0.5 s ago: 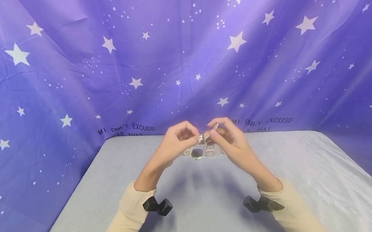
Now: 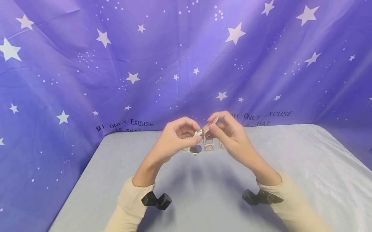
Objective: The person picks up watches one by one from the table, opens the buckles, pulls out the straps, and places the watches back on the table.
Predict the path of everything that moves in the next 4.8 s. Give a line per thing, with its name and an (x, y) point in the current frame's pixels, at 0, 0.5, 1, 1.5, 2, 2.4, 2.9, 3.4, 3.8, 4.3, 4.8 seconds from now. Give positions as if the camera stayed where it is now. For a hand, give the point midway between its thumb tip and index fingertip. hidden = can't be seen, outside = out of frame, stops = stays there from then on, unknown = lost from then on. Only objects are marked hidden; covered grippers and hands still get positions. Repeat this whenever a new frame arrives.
mint green watch: (196, 146) (196, 144) (195, 148) (201, 145) (202, 144) (203, 144) (202, 143) (201, 142) (199, 141) (199, 138) (197, 136)
left hand: (203, 135) (203, 134) (203, 134) (205, 136) (204, 135) (202, 133) (198, 128) (195, 126) (193, 124) (189, 122) (187, 122)
right hand: (212, 126) (212, 125) (209, 133) (207, 134) (206, 136) (207, 134) (210, 132) (212, 130) (214, 130) stops

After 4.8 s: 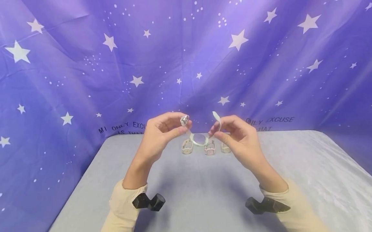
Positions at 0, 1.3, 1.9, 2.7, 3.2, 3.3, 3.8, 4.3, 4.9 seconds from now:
mint green watch: (199, 139) (163, 137) (157, 137) (154, 149) stops
left hand: (190, 125) (163, 117) (156, 123) (154, 139) (155, 143) stops
right hand: (218, 133) (187, 116) (173, 124) (167, 140) (168, 144) stops

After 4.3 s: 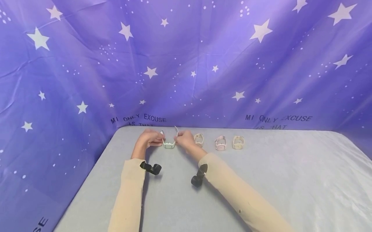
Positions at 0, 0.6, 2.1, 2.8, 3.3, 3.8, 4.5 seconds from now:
left hand: (167, 138) (166, 137) (190, 121) (198, 134) (196, 137) (198, 140) (198, 141)
right hand: (178, 138) (178, 138) (201, 120) (209, 129) unknown

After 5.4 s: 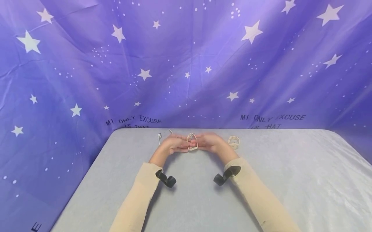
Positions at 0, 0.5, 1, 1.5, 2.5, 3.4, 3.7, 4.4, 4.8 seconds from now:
beige watch: (192, 142) (192, 132) (197, 122) (201, 127) (203, 129) (202, 133) (202, 133) (200, 136) (199, 138)
left hand: (194, 143) (192, 132) (194, 122) (197, 127) (201, 127) (204, 130) stops
right hand: (195, 140) (196, 130) (204, 121) (209, 127) (210, 125) (207, 125) stops

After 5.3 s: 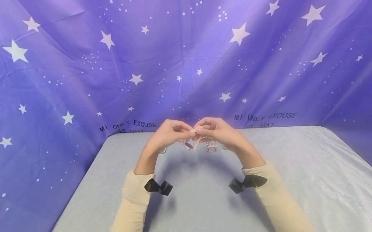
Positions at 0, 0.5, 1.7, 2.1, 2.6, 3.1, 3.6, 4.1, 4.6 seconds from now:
right hand: (197, 131) (202, 125) (202, 122) (203, 121) (203, 120) (203, 121) (200, 123) (198, 127) (199, 128)

